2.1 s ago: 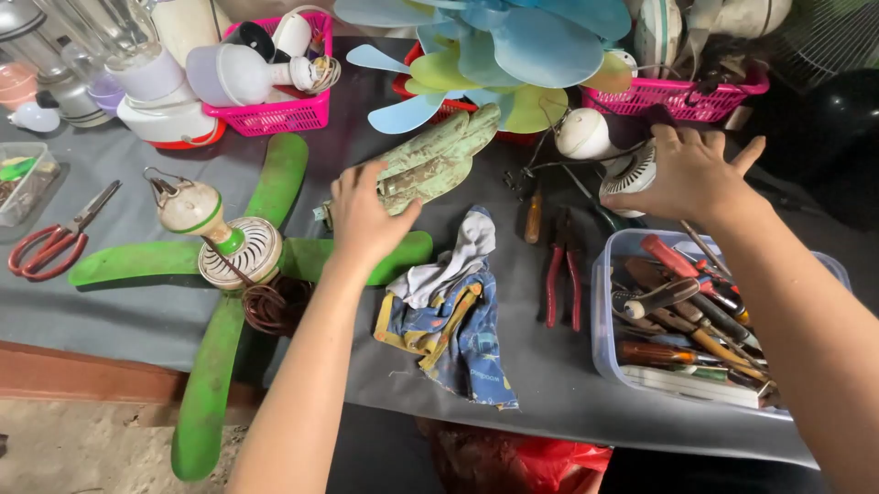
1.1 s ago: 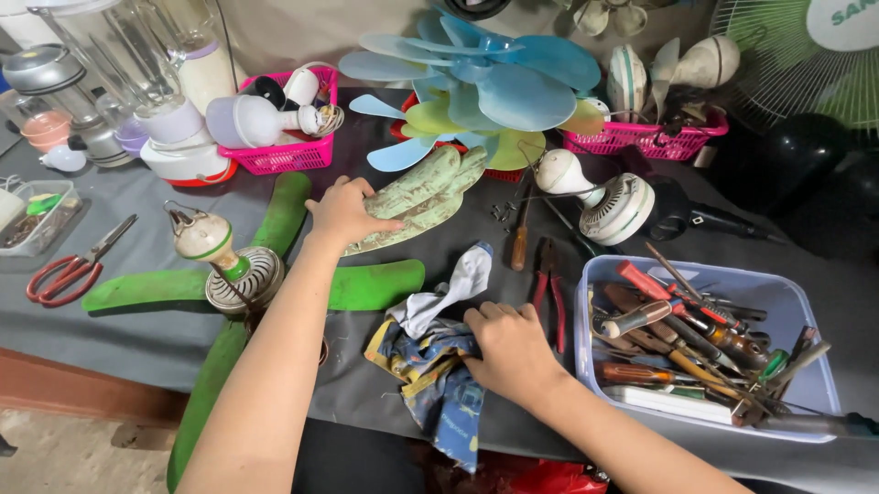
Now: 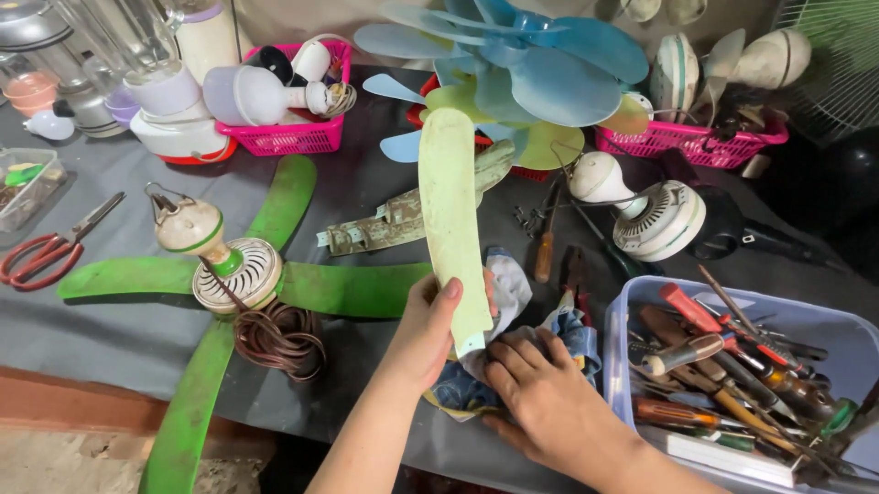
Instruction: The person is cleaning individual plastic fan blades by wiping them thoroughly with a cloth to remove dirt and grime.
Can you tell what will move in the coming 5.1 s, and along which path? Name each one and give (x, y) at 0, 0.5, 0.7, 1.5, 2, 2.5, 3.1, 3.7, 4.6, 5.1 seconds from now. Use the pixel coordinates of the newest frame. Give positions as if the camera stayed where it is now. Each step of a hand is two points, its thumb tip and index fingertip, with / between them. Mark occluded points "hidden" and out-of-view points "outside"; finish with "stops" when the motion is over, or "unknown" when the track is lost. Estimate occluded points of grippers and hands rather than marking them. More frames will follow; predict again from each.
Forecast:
pale green plastic fan blade: (450, 226) (468, 237) (460, 241) (590, 242) (541, 236) (529, 225) (540, 264) (544, 266) (561, 275) (545, 273)
blue, yellow and grey cloth: (519, 336) (535, 348) (533, 365) (585, 380) (606, 339) (539, 352) (539, 348) (568, 368) (552, 370) (562, 380)
left hand: (459, 284)/(489, 288) (455, 279)/(497, 292) (436, 267)/(495, 288) (539, 351)/(541, 351) (497, 309)/(504, 332) (467, 303)/(465, 327) (483, 315)/(477, 337) (488, 321)/(474, 347) (492, 330)/(497, 337) (484, 321)/(474, 348)
right hand: (483, 419)/(481, 363) (479, 415)/(482, 403) (531, 340)/(539, 359) (600, 265)/(593, 280) (657, 277)/(659, 251) (488, 429)/(480, 349) (499, 422)/(496, 326) (523, 390)/(517, 304) (517, 458)/(478, 355) (538, 367)/(522, 290)

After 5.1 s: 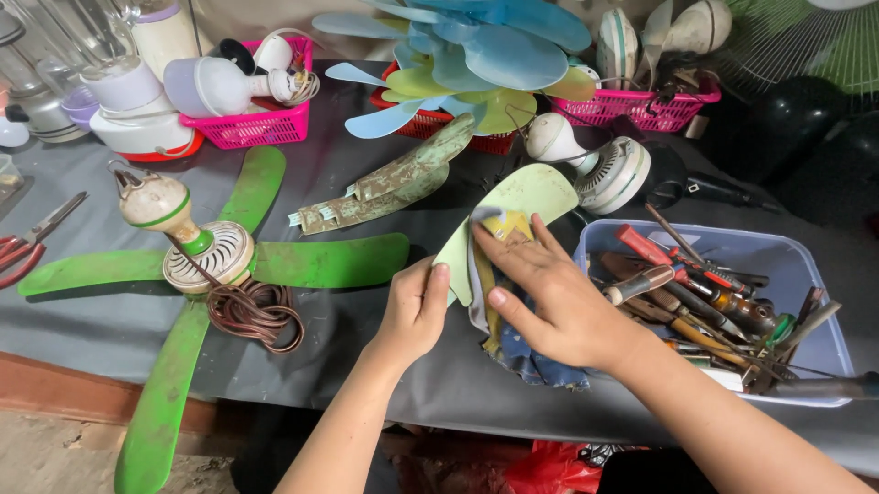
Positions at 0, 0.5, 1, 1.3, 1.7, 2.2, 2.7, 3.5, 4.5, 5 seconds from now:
pale green plastic fan blade: (497, 218) (477, 209) (482, 218) (480, 225) (482, 217) (492, 223) (485, 222) (486, 235) (465, 193) (440, 160)
blue, yellow and grey cloth: (514, 299) (488, 287) (480, 287) (501, 295) (495, 292) (484, 291) (470, 285) (462, 290) (511, 300) (524, 304)
left hand: (444, 267)/(439, 297) (405, 264)/(414, 296) (408, 257)/(411, 296) (415, 255)/(414, 295) (411, 257)/(413, 297) (412, 258)/(411, 298) (407, 253)/(407, 295) (410, 249)/(408, 292) (383, 253)/(392, 301) (433, 256)/(438, 268)
right hand: (493, 293)/(475, 229) (459, 320)/(445, 239) (456, 335)/(441, 250) (461, 328)/(457, 238) (466, 307)/(454, 233) (460, 331)/(440, 249) (453, 337)/(436, 259) (448, 355)/(429, 274) (517, 292)/(511, 245) (564, 267)/(552, 249)

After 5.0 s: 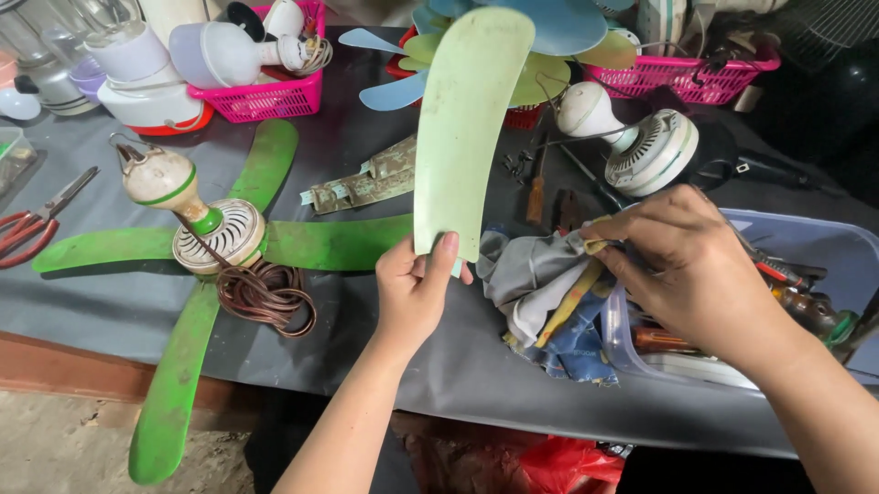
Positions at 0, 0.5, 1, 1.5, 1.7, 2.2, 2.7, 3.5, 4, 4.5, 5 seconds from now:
pale green plastic fan blade: (461, 134) (557, 173) (504, 195) (523, 223) (527, 224) (521, 232) (521, 235) (521, 229) (525, 231) (520, 227) (507, 225)
blue, yellow and grey cloth: (552, 296) (575, 313) (556, 318) (555, 319) (548, 322) (558, 308) (563, 289) (562, 313) (568, 285) stops
left hand: (453, 242)/(458, 254) (504, 276)/(501, 300) (483, 234)/(494, 251) (510, 276)/(508, 241) (496, 269)/(503, 228) (503, 276)/(512, 240) (509, 278)/(511, 238) (508, 279)/(511, 234) (513, 279)/(515, 237) (502, 277)/(502, 233) (496, 270)/(490, 226)
right hand: (599, 257)/(586, 236) (571, 233)/(546, 238) (533, 237)/(522, 237) (511, 254)/(508, 244) (497, 265)/(490, 252) (535, 213)/(536, 202) (555, 184)/(565, 172) (528, 224)/(532, 208) (577, 160)/(592, 151) (589, 156)/(596, 148) (571, 176)/(581, 165)

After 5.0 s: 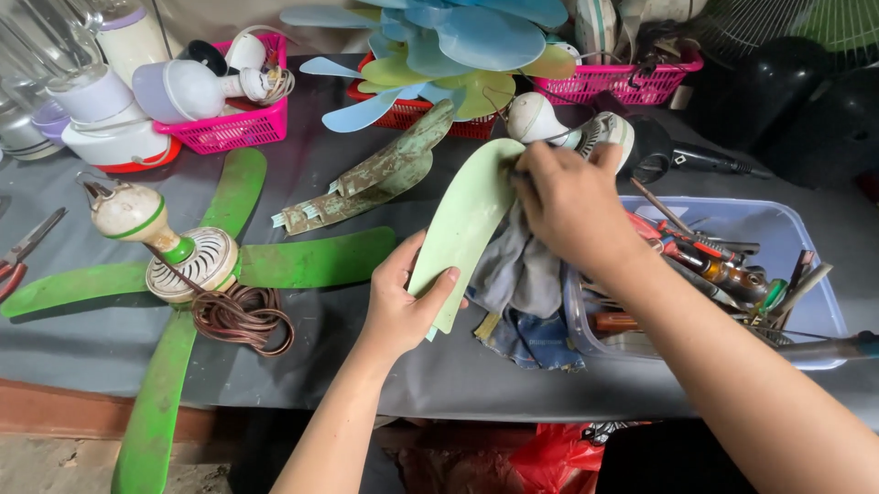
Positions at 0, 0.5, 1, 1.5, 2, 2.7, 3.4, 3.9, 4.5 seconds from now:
blue, yellow and grey cloth: (525, 283) (520, 307) (522, 330) (522, 298) (521, 284) (527, 298) (528, 271) (529, 332) (515, 334)
right hand: (521, 180)/(527, 170) (483, 244)/(486, 233) (476, 273)/(467, 260) (499, 228)/(503, 212) (517, 204)/(524, 189) (492, 202)/(503, 192) (559, 149)/(568, 139) (462, 275)/(454, 269) (472, 270)/(472, 267)

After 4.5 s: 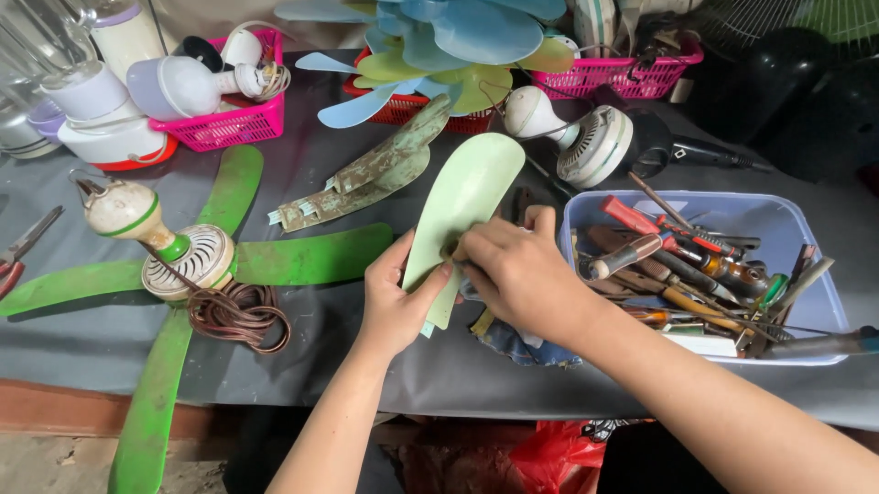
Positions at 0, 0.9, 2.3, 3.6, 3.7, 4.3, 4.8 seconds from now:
pale green plastic fan blade: (455, 222) (476, 233) (497, 191) (473, 224) (469, 217) (458, 199) (477, 225)
blue, yellow and grey cloth: (511, 329) (530, 279) (532, 274) (515, 301) (513, 308) (507, 320) (524, 311)
left hand: (449, 265)/(445, 228) (467, 281)/(463, 237) (436, 281)/(442, 304) (448, 277)/(445, 316) (443, 269)/(446, 307) (433, 261)/(442, 299) (455, 284)/(455, 325)
right hand: (468, 265)/(468, 262) (541, 170)/(542, 160) (566, 138)/(559, 157) (479, 217)/(475, 214) (473, 227)/(469, 225) (460, 266)/(459, 265) (489, 225)/(488, 218)

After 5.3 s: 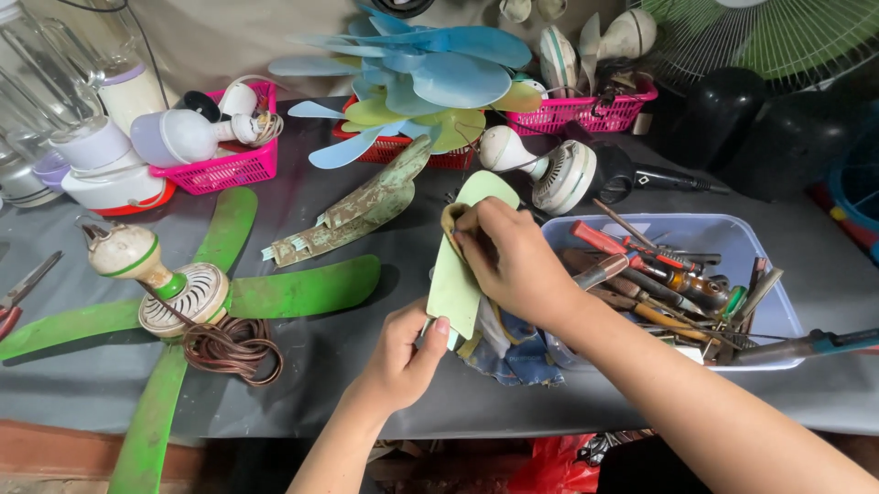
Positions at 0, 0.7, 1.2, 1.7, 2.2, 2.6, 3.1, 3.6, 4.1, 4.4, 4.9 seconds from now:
pale green plastic fan blade: (464, 254) (428, 217) (471, 196) (418, 232) (421, 236) (434, 223) (471, 204) (487, 200) (456, 181) (480, 180) (468, 183)
blue, yellow and grey cloth: (508, 329) (501, 296) (506, 322) (492, 315) (513, 287) (499, 303) (503, 307) (505, 306) (501, 294) (464, 290) (432, 292)
left hand: (445, 321)/(437, 343) (391, 284)/(408, 304) (460, 300)/(405, 242) (441, 296)/(407, 238) (379, 260)/(405, 226) (378, 272)/(399, 241) (404, 283)/(428, 255) (414, 295)/(433, 300) (402, 277)/(417, 288) (401, 284)/(397, 309) (394, 277)/(401, 292)
right hand: (464, 233)/(471, 240) (520, 184)/(501, 211) (490, 223)/(488, 230) (470, 246)/(461, 237) (571, 199)/(567, 180) (507, 228)/(491, 227) (508, 214)/(504, 234) (518, 200)/(510, 222) (516, 227)/(503, 206) (417, 346)/(409, 256) (410, 343)/(400, 256)

